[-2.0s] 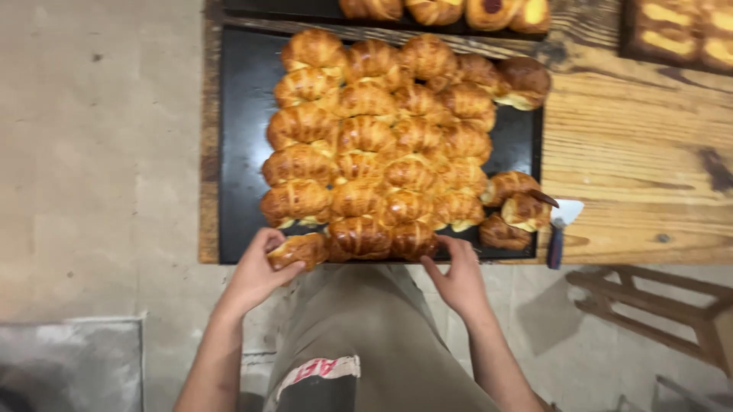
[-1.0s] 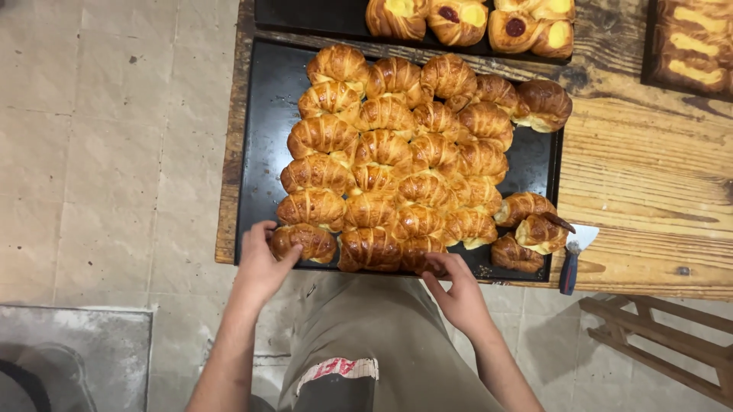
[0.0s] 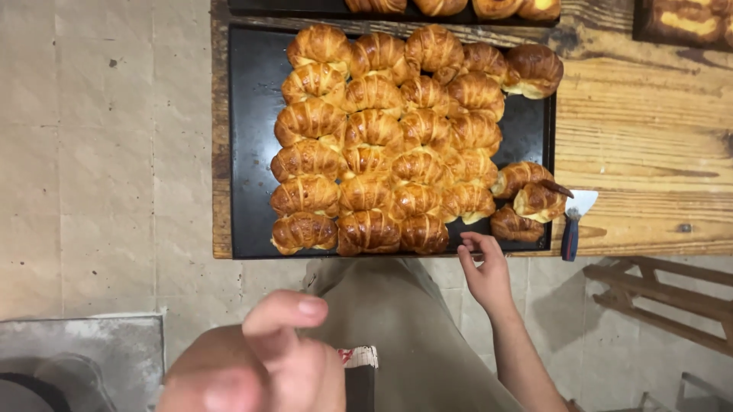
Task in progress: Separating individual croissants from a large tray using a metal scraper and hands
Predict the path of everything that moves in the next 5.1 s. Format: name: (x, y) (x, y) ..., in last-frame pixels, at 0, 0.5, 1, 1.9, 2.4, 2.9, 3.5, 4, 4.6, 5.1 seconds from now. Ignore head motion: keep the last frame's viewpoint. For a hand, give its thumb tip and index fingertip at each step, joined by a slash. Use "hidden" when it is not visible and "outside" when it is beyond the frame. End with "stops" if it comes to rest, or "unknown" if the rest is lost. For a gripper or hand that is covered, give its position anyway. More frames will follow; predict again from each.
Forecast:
small croissant with dark tip: (541, 200) (541, 200) (541, 200) (541, 200) (536, 203) (558, 156) (528, 138) (522, 141) stops
right hand: (462, 248)/(462, 237) (465, 263)/(464, 251) (452, 253)/(456, 240) (531, 219)/(576, 185) (541, 217)/(554, 190) (567, 172)/(584, 154) (550, 135)/(553, 123) (522, 134)/(533, 126) (526, 181)/(526, 154) (458, 255)/(446, 232)

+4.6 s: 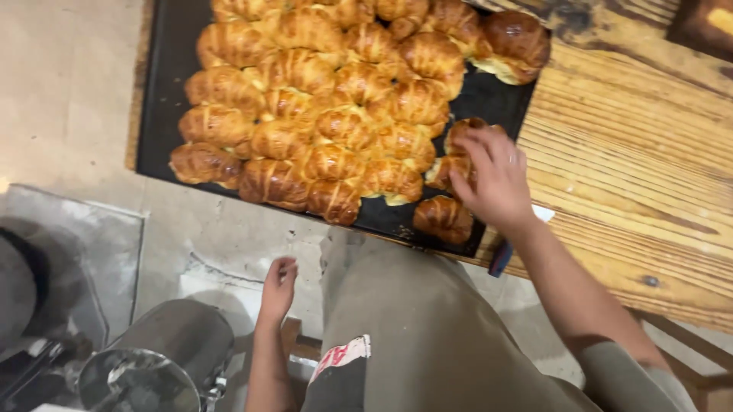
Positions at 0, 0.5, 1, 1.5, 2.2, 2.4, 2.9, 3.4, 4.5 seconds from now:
small dark brown croissant: (333, 200) (333, 200) (333, 200) (331, 201) (324, 198) (331, 201) (342, 208) (512, 121) (485, 95)
left hand: (294, 267)/(294, 262) (306, 249)/(307, 242) (271, 248)/(273, 239) (234, 243)/(236, 236) (229, 236)/(235, 228) (233, 235)/(239, 227) (236, 235)/(242, 228) (244, 236)/(246, 228) (293, 247)/(294, 244)
right hand: (450, 175)/(456, 144) (358, 235)/(364, 209) (328, 223)/(358, 210) (324, 214)/(351, 206) (308, 198)/(332, 195) (322, 197)/(341, 202) (346, 196)/(347, 202) (487, 146)/(526, 108) (524, 178)/(515, 170)

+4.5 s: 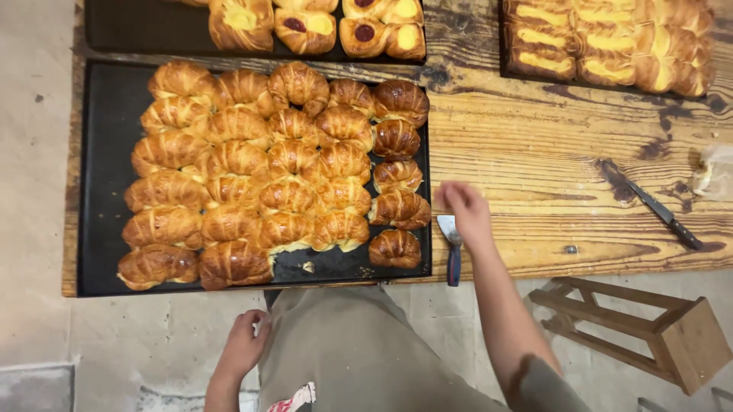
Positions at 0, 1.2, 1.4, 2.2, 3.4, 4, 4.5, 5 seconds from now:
golden-brown croissant: (158, 265) (158, 265) (158, 265) (158, 265) (158, 265) (158, 265) (158, 265) (178, 265)
large glossy brown croissant: (235, 263) (236, 263) (237, 261) (219, 267) (380, 257) (415, 188) stops
left hand: (267, 322)/(267, 319) (161, 381)/(166, 373) (161, 379)/(164, 373) (163, 366)/(167, 357) (347, 292)/(342, 252) (312, 270)/(318, 257) (203, 305)/(189, 297) (185, 271)/(133, 259)
right hand: (447, 192)/(439, 188) (249, 269)/(264, 264) (250, 259)/(261, 260) (215, 268)/(233, 261) (381, 273)/(404, 250) (448, 218)/(459, 200) (421, 247)/(423, 233) (368, 289)/(366, 278)

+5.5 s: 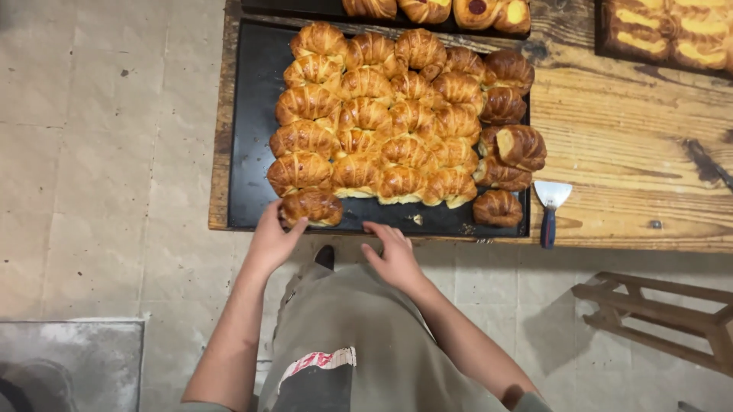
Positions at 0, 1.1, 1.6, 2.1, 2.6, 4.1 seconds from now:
left hand: (305, 218)/(283, 201) (325, 233)/(327, 220) (341, 251)/(345, 244) (338, 251)/(342, 246) (270, 181)/(261, 172) (310, 226)/(295, 187)
right hand: (365, 248)/(365, 225) (417, 304)/(417, 309) (423, 325)/(419, 325) (427, 315)/(422, 316) (423, 317)/(418, 317) (428, 324)/(424, 323)

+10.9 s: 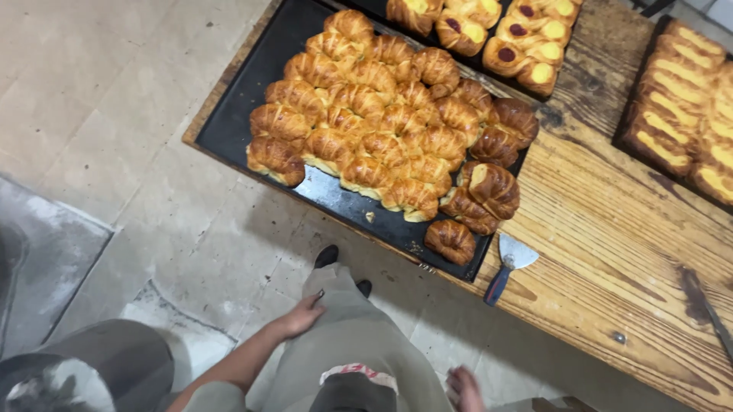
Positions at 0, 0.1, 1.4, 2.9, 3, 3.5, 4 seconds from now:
large glossy brown croissant: (491, 188) (491, 188) (498, 243) (214, 181) (210, 182) (202, 180) (203, 172)
golden striped croissant: (467, 212) (467, 212) (467, 212) (473, 209) (469, 213) (325, 185) (301, 175)
left hand: (327, 302)/(322, 296) (313, 276)/(316, 277) (302, 191)/(310, 164) (167, 139)/(217, 145) (164, 138)/(215, 144) (151, 136)/(201, 142) (156, 129)/(203, 134)
right hand: (472, 361)/(472, 358) (483, 325)/(504, 319) (487, 225)/(513, 215) (453, 214)/(492, 202) (446, 217)/(487, 209) (310, 186)/(345, 180) (291, 180)/(329, 168)

